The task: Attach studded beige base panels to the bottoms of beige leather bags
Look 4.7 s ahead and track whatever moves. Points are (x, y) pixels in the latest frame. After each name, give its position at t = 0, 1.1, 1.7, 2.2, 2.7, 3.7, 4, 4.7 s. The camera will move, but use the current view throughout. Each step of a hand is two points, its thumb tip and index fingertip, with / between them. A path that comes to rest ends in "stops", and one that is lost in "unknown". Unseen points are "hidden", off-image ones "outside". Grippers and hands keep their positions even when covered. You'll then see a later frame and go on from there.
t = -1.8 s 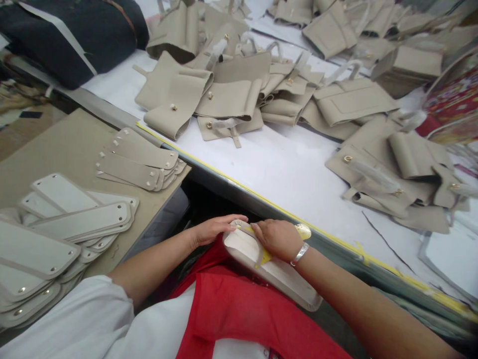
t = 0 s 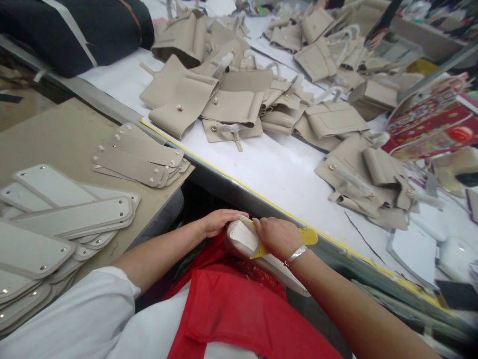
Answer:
yellow plastic scraper tool: (284, 240) (290, 237) (284, 237) (284, 239) (286, 281) (231, 257) (234, 255) (238, 261)
beige leather bag: (267, 259) (271, 259) (276, 259) (278, 265) (264, 259) (276, 263) (279, 258) (286, 261)
left hand: (244, 217)/(250, 216) (250, 214)/(254, 219) (252, 211)/(256, 218) (258, 221)/(259, 221) (241, 220)/(244, 216) (229, 210)/(249, 217) (239, 212)/(251, 216) (250, 215)/(254, 220)
right hand: (253, 220)/(262, 229) (257, 221)/(263, 228) (259, 220)/(264, 229) (258, 220)/(263, 230) (287, 262)/(283, 275) (236, 254)/(235, 266) (239, 251)/(237, 264) (246, 255)/(245, 268)

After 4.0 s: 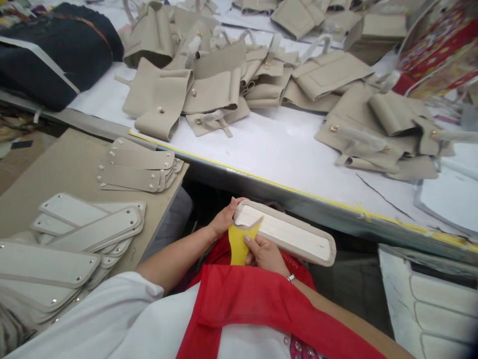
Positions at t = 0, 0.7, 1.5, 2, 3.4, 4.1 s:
yellow plastic scraper tool: (241, 240) (245, 246) (240, 246) (302, 218) (313, 183) (313, 183)
beige leather bag: (284, 234) (290, 236) (282, 235) (268, 230) (279, 234) (279, 237)
left hand: (235, 197)/(250, 200) (246, 198)/(254, 203) (260, 209)/(249, 207) (232, 194)/(244, 196) (247, 210)/(248, 203) (254, 228)/(252, 207)
right hand: (243, 235)/(244, 248) (251, 238)/(252, 251) (255, 238)/(249, 242) (322, 222)/(317, 232) (334, 251)/(326, 237) (326, 256)/(326, 231)

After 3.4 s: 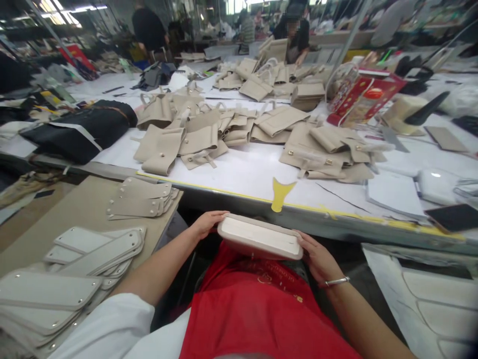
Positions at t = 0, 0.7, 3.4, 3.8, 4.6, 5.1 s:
beige leather bag: (260, 238) (259, 239) hidden hidden (261, 223) (261, 223)
studded beige base panel: hidden hidden (72, 230) (165, 212) (259, 230) (259, 231)
left hand: (227, 217)/(229, 213) (230, 226)/(230, 214) (36, 240)/(52, 231) (134, 208)/(145, 199) (229, 219)/(227, 219) (229, 221)/(224, 224)

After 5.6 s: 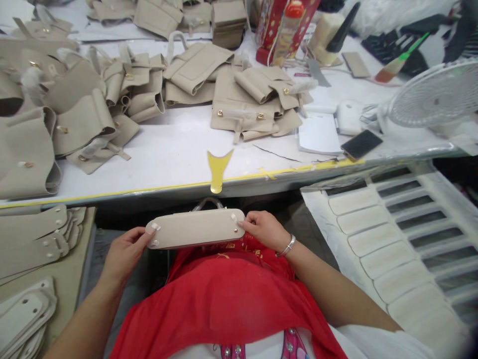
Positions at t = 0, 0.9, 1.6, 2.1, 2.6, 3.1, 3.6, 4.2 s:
beige leather bag: (203, 211) (205, 212) (205, 212) (205, 211) (200, 210) (202, 223) (205, 237) (204, 239)
left hand: (155, 230)/(154, 235) (239, 239)/(238, 211) (239, 239)/(240, 211) (238, 238)/(238, 213) (237, 238)/(235, 214) (224, 243)/(220, 207) (146, 233)/(145, 241) (142, 225)/(144, 234)
right hand: (239, 222)/(249, 231) (240, 223)/(249, 231) (241, 222)/(250, 231) (239, 222)/(249, 231) (237, 222)/(247, 232) (235, 221)/(248, 232) (230, 220)/(246, 232) (229, 220)/(244, 232)

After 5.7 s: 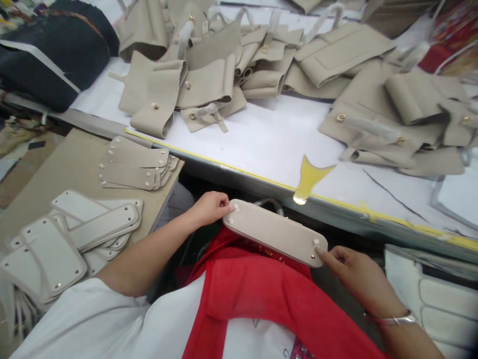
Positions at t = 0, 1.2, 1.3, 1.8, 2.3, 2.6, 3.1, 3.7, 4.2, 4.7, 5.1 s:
beige leather bag: (273, 249) (262, 240) (262, 242) (261, 241) (266, 242) stops
right hand: (316, 250)/(332, 269) (260, 247)/(267, 212) (266, 250)/(276, 215) (256, 241)/(264, 216) (244, 236)/(253, 208) (244, 233)/(254, 208) (230, 226)/(238, 201) (228, 228)/(237, 204) (226, 227)/(233, 200) (226, 225)/(233, 205) (227, 231)/(236, 202)

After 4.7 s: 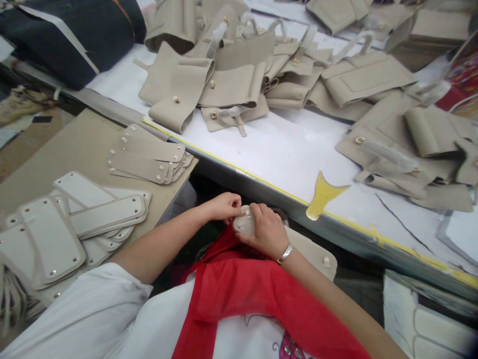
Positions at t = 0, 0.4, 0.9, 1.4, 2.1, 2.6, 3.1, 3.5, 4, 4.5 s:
beige leather bag: (282, 251) (282, 253) (274, 253) (280, 257) (287, 259) (278, 254) (277, 255) (279, 260) (280, 258) (287, 264)
studded beige base panel: (285, 242) (286, 244) (281, 242) (283, 244) (288, 250) (283, 245) (281, 245) (284, 249) (286, 248) (292, 255)
left hand: (246, 213)/(239, 211) (248, 215)/(239, 214) (251, 218)/(263, 205) (272, 233)/(274, 223) (261, 229)/(263, 215) (275, 231)/(272, 222) (256, 237)/(259, 219) (259, 234)/(259, 216) (258, 229)/(256, 214) (319, 293)/(335, 253)
right hand: (241, 231)/(249, 212) (242, 238)/(254, 210) (273, 236)/(279, 225) (290, 253)/(302, 234) (335, 279)/(325, 255) (284, 239)/(284, 233) (305, 274)/(312, 248) (333, 279)/(328, 259) (342, 271)/(332, 261) (351, 289)/(338, 288)

